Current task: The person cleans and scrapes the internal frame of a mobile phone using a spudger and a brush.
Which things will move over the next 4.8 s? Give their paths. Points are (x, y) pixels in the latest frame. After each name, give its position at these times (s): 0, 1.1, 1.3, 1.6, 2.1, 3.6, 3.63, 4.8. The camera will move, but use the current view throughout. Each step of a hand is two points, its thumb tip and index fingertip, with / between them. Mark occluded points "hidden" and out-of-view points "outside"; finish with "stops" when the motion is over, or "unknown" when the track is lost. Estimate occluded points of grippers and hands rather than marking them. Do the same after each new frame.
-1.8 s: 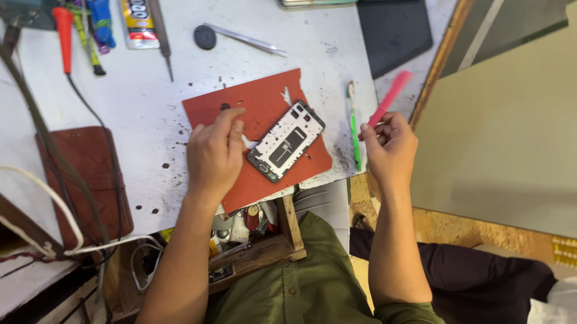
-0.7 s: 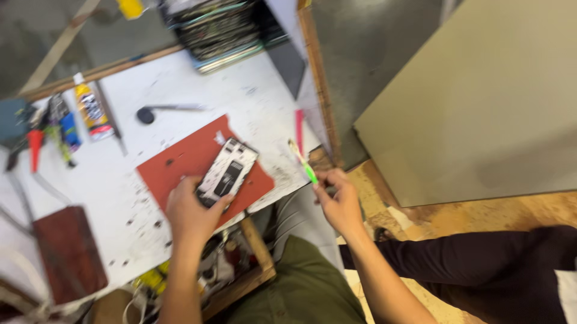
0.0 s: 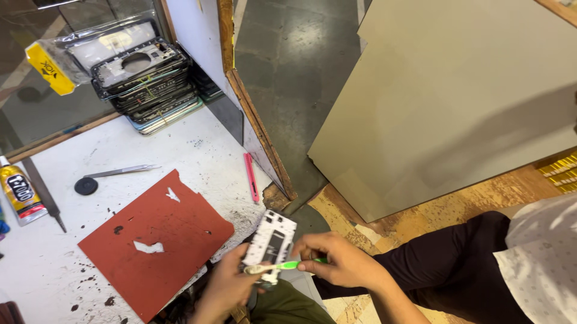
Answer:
phone internal frame: (270, 247) (298, 251) (279, 257) (202, 252) (192, 245) stops
green and white toothbrush: (284, 265) (316, 264) (340, 198) (264, 212) (235, 198) stops
left hand: (269, 266)/(268, 253) (301, 271)/(298, 262) (276, 283)/(275, 266) (206, 270)/(205, 260) (147, 256)/(138, 250) (301, 226)/(298, 223) (308, 217)/(306, 215) (152, 230)/(144, 214)
right hand: (304, 265)/(297, 255) (335, 250)/(333, 251) (350, 207)/(349, 203) (279, 223)/(275, 212) (256, 231)/(254, 230) (274, 261)/(273, 258) (274, 261)/(275, 258) (277, 256)/(278, 254)

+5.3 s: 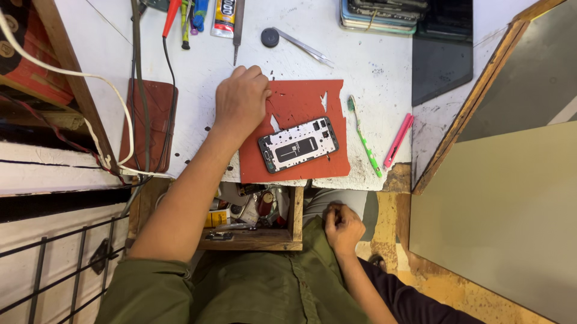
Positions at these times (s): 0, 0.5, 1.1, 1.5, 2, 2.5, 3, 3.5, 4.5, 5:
phone internal frame: (298, 145) (298, 145) (298, 145) (298, 145) (305, 145) (321, 149) (320, 172) (242, 118) (210, 106) (210, 106)
green and white toothbrush: (362, 138) (362, 138) (362, 138) (362, 138) (361, 135) (333, 181) (345, 154) (373, 119) (361, 120) (361, 120)
torn red work mat: (292, 131) (292, 131) (292, 131) (292, 131) (292, 131) (292, 131) (292, 131) (292, 131) (286, 118) (314, 138)
left hand: (269, 91)/(263, 95) (278, 94)/(272, 97) (438, 261)/(430, 251) (375, 200)/(377, 191) (302, 162)/(289, 139) (299, 129)/(327, 120) (293, 138)/(326, 143) (235, 123)/(230, 104) (257, 142)/(236, 119) (267, 122)/(264, 117)
right hand: (332, 209)/(334, 208) (332, 209)/(333, 207) (328, 210)/(332, 206) (352, 203)/(356, 203) (368, 151)/(370, 137) (354, 188)/(351, 179) (365, 172)/(362, 166) (383, 151)/(384, 136) (323, 130)/(337, 129) (379, 146)/(381, 138)

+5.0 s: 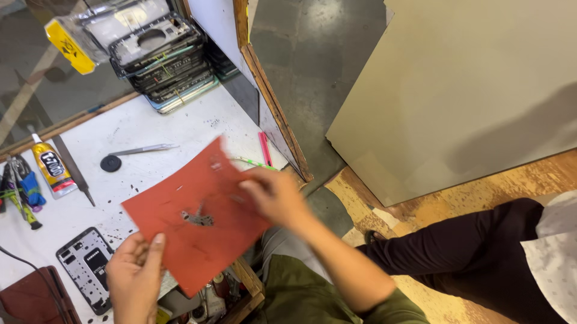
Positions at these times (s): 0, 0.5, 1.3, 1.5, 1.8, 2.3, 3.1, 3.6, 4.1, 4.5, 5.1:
torn red work mat: (200, 216) (422, 173) (453, 163) (355, 175) (361, 179) (314, 201) (270, 216) (238, 215) (195, 223) (166, 213) (187, 238)
left hand: (159, 236)/(158, 232) (222, 177)/(202, 147) (130, 270)/(157, 302) (186, 259)/(187, 293) (203, 256)/(209, 276) (136, 257)/(127, 247) (219, 240)/(233, 222) (197, 249)/(189, 226) (152, 260)/(160, 246) (139, 241)/(143, 259) (143, 260)/(132, 268)
right hand: (244, 183)/(243, 175) (452, 155)/(447, 154) (441, 162)/(437, 165) (342, 184)/(342, 184) (387, 167)/(385, 166) (326, 191)/(321, 192) (317, 174)/(309, 173) (281, 169)/(276, 164) (242, 169)/(230, 174) (221, 203)/(221, 191) (241, 210)/(241, 198)

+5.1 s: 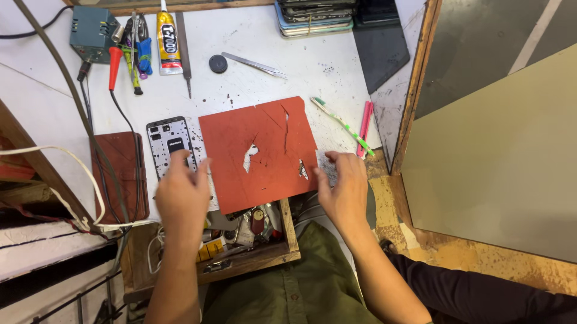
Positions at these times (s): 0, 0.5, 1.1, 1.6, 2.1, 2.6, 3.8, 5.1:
phone internal frame: (171, 151) (179, 149) (240, 158) (256, 169) (244, 171) (244, 171) (244, 171) (263, 181)
green and white toothbrush: (343, 126) (343, 126) (343, 126) (343, 126) (334, 141) (298, 135) stops
pink scraper knife: (364, 129) (364, 129) (364, 129) (364, 129) (364, 129) (353, 137) (320, 195) (314, 139)
left hand: (209, 162)/(194, 162) (202, 165)/(138, 134) (247, 179)/(199, 126) (272, 189)/(240, 145) (342, 321)/(325, 319) outside (271, 195)/(265, 197) (252, 163)/(251, 149)
right hand: (321, 169)/(328, 158) (275, 181)/(297, 139) (284, 161)/(294, 135) (304, 166)/(344, 119) (354, 165)/(362, 159) (340, 157)/(345, 146) (307, 197)/(307, 190) (282, 142)/(290, 138)

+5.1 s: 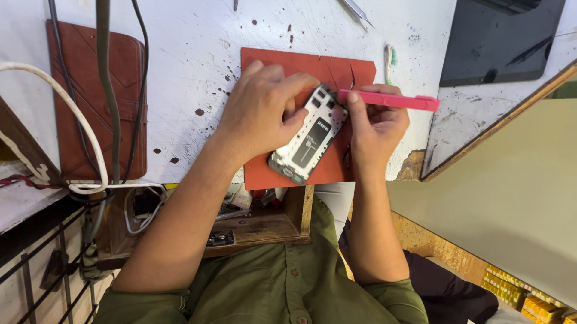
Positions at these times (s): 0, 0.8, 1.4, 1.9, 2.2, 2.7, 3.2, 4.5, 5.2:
phone internal frame: (308, 135) (304, 138) (303, 137) (311, 135) (315, 132) (322, 130) (317, 129) stops
pink scraper knife: (388, 100) (367, 91) (370, 92) (387, 117) (379, 96) (359, 112) (347, 112) stops
left hand: (304, 109)/(311, 89) (302, 113)/(312, 66) (301, 112)/(312, 72) (296, 139)/(322, 80) (292, 139)/(314, 62) (301, 139)/(312, 73) (300, 135)/(316, 53) (301, 142)/(316, 63) (298, 140)/(315, 66)
right hand: (352, 92)/(364, 91) (331, 87)/(339, 87) (335, 85)/(345, 86) (356, 108)/(364, 110) (348, 89)/(355, 90) (322, 114)/(334, 107) (309, 119)/(317, 114) (308, 113)/(321, 113) (309, 113)/(319, 113)

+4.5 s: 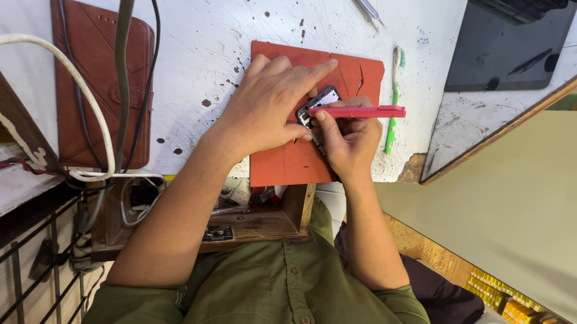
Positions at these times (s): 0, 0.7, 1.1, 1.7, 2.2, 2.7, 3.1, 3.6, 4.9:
pink scraper knife: (357, 112) (356, 113) (356, 113) (354, 113) (353, 113) (360, 112) (357, 113) (353, 118) (383, 108)
left hand: (308, 141)/(332, 62) (305, 139)/(330, 65) (309, 140)/(333, 67) (306, 138)/(330, 70) (307, 139)/(330, 71) (309, 137)/(328, 73) stops
right hand: (318, 113)/(330, 113) (318, 112)/(328, 113) (318, 111)/(329, 113) (315, 113)/(325, 114) (314, 115)/(322, 117) (321, 109)/(332, 111) (320, 110)/(334, 112) (321, 111)/(334, 111) (348, 98)/(358, 104)

